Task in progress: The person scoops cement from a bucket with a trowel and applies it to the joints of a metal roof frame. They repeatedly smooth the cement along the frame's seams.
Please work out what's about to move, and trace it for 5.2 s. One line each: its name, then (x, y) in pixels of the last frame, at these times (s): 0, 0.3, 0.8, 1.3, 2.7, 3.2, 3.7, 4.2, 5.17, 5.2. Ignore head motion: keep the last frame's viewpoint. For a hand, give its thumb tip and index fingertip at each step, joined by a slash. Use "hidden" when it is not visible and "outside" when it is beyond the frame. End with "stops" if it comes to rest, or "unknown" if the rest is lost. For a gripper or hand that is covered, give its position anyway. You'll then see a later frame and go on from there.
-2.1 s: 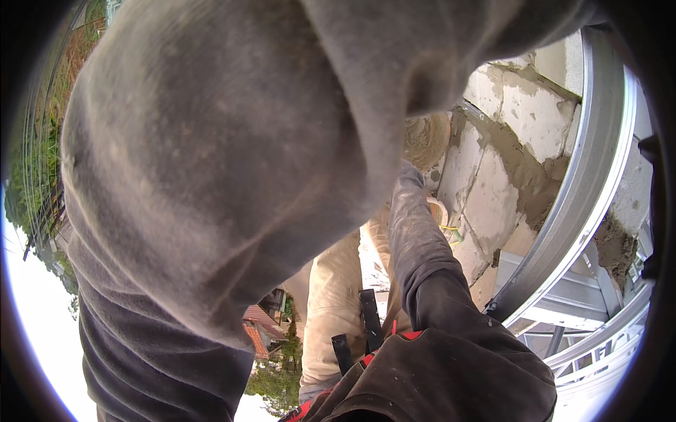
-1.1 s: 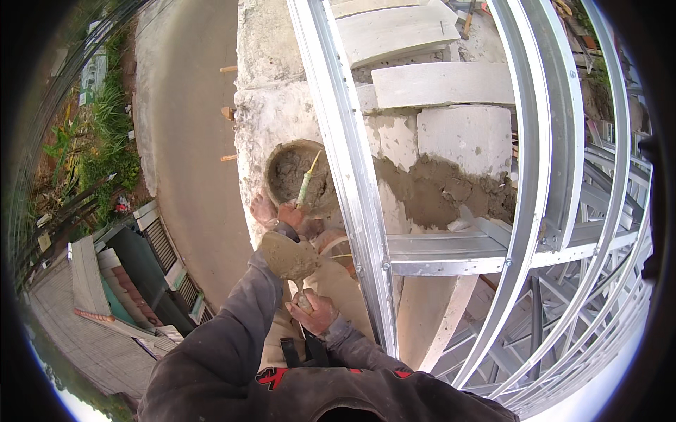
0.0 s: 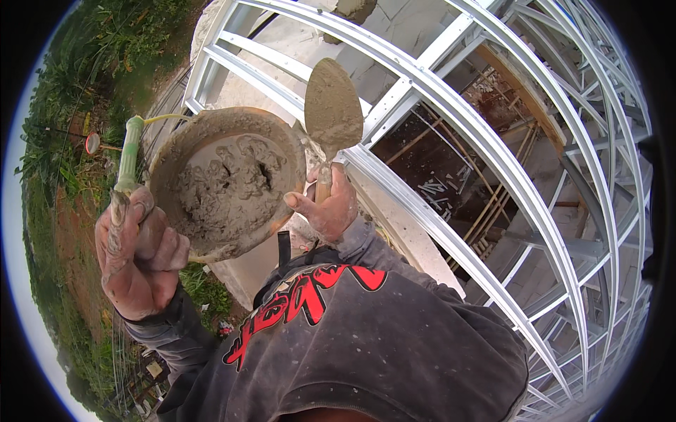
mortar bucket with yellow handle and green grip: (227, 185) (402, 136) (460, 164) (449, 148) (445, 145) (443, 143) (443, 143) (443, 140) (448, 142) (447, 144)
trowel with wooden handle: (332, 132) (504, 165) (530, 222) (510, 196) (476, 180) (483, 172) (474, 180) (488, 151) (486, 162) (491, 159)
left hand: (122, 212)/(139, 195) (325, 95)/(325, 73) (479, 83)/(478, 92) (404, 117)/(400, 107) (414, 127)/(410, 107) (413, 125)/(410, 107) (411, 125)/(409, 104) (404, 123)/(402, 105) stops
right hand: (286, 198)/(315, 180) (440, 173)/(465, 177) (489, 222)/(502, 225) (511, 231)/(523, 231) (484, 200)/(497, 199) (492, 182)/(506, 185) (473, 196)/(487, 200) (498, 180)/(507, 185) (493, 183)/(503, 198) (497, 177)/(508, 195)

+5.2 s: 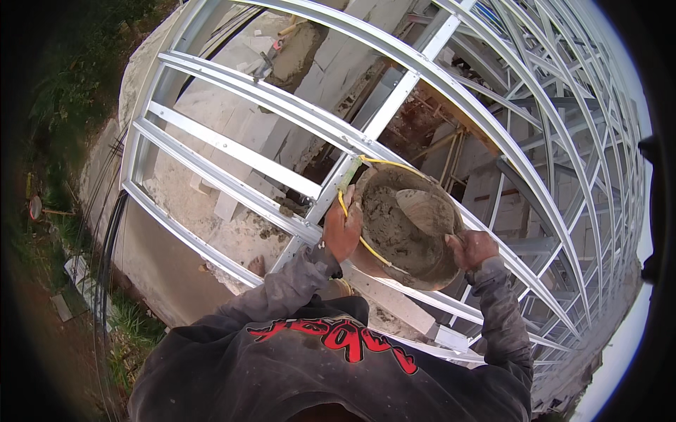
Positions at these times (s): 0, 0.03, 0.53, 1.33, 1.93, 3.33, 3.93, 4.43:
mortar bucket with yellow handle and green grip: (405, 225) (403, 226) (404, 226) (383, 217) (383, 217) (383, 217) (403, 226) (403, 229)
trowel with wooden handle: (436, 219) (440, 215) (419, 238) (430, 175) outside (489, 124) (425, 232) (428, 233)
left hand: (356, 208)/(353, 187) (356, 207)/(353, 188) (355, 205)/(351, 185) (337, 197)/(336, 179) (303, 170)/(295, 157) (304, 163)/(298, 141) (358, 219)/(357, 178) (356, 227)/(359, 187)
right hand: (445, 240)/(456, 247) (448, 233)/(459, 244) (414, 249)/(426, 255) (449, 211)/(453, 232) outside (505, 153)/(517, 170) (427, 248)/(439, 248) (443, 247)/(454, 252)

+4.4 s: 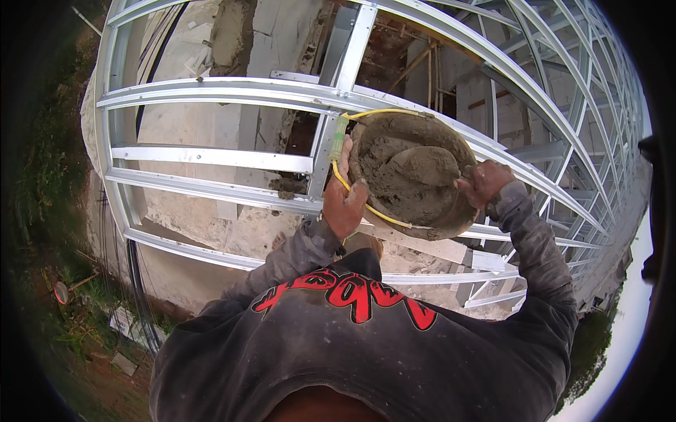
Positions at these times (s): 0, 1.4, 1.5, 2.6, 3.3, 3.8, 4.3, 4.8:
trowel with wooden handle: (438, 171) (285, 3) outside outside hidden hidden (479, 179) (434, 189)
left hand: (362, 191)/(351, 147) (257, 136)/(252, 145) (256, 137)/(252, 147) (260, 149)/(254, 154) (260, 148)/(254, 153) (258, 146)/(253, 151) (251, 143)/(247, 144) (246, 140)/(242, 142)
right hand: (458, 183)/(470, 184) (314, 17)/(325, 40) (286, 3)/(297, 22) unknown

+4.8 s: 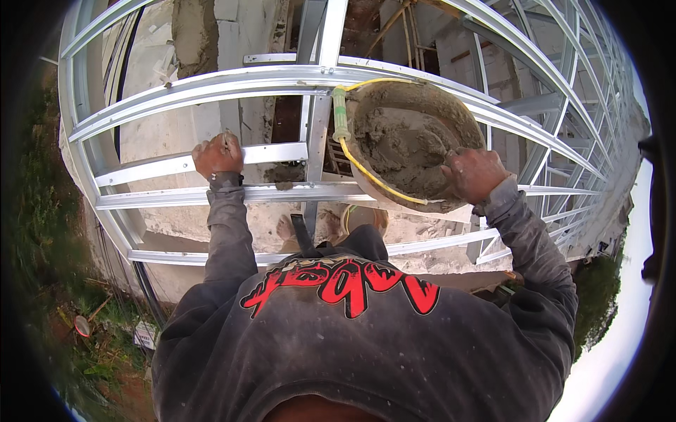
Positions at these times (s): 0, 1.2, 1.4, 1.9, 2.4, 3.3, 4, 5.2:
trowel with wooden handle: (437, 158) outside outside outside hidden hidden outside (477, 132)
left hand: (231, 135)/(226, 138) (241, 137)/(239, 145) (241, 138)/(239, 145) (243, 139)/(239, 145) (242, 136)/(240, 146) (245, 136)/(242, 146) (245, 138)/(241, 145) (238, 135)/(235, 140)
right hand: (445, 166)/(461, 164) outside outside outside unknown

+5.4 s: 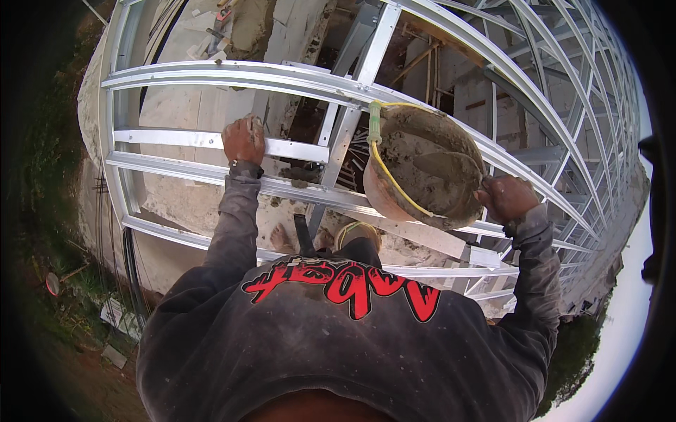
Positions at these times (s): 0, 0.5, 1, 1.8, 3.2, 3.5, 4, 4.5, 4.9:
trowel with wooden handle: (461, 175) (443, 179) (451, 181) (447, 181) (439, 130) (275, 171) (284, 32) (299, 28) (272, 58)
left hand: (260, 123)/(251, 117) (387, 166)/(372, 131) (385, 167)/(374, 130) (376, 159)/(364, 131) (220, 88)/(234, 71) (189, 28)/(222, 21) outside outside (208, 22)/(215, 10)
right hand: (481, 196)/(490, 192) (456, 191)/(470, 192) (447, 200)/(456, 198) (446, 201)/(458, 200) (466, 185)/(471, 189) (332, 200)/(346, 207) (295, 36)/(311, 50) (304, 9)/(292, 22) (288, 48)/(276, 70)

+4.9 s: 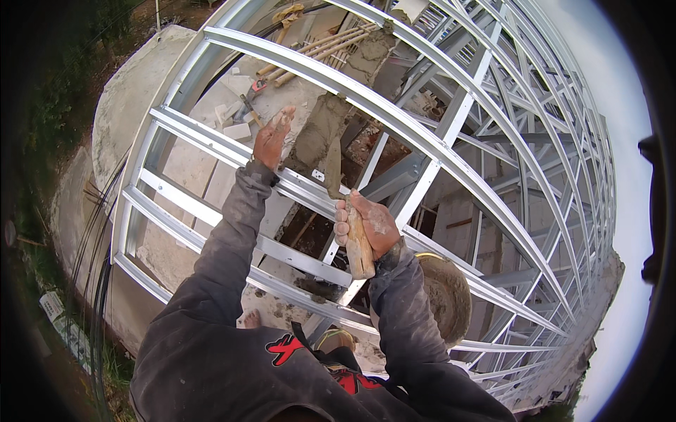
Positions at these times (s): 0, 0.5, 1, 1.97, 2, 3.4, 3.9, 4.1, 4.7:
trowel with wooden handle: (340, 192) (450, 307) (440, 315) (440, 315) (440, 315) (440, 315) (442, 315) (432, 306) (429, 301)
left hand: (283, 119)/(289, 106) (234, 366)/(229, 369) (230, 360)/(226, 365) (226, 399)/(223, 403) (227, 401)/(224, 404) (254, 400)/(250, 400) (227, 379)/(229, 376) (240, 345)/(242, 340) (397, 304)/(379, 269)
right hand: (358, 190)/(341, 205) (447, 331)/(456, 329) (480, 367)/(468, 370) (351, 389)/(349, 393) (351, 390)/(350, 394) (364, 379)/(363, 382) (459, 334)/(466, 326) (436, 319)/(443, 316) (436, 314)/(443, 312)

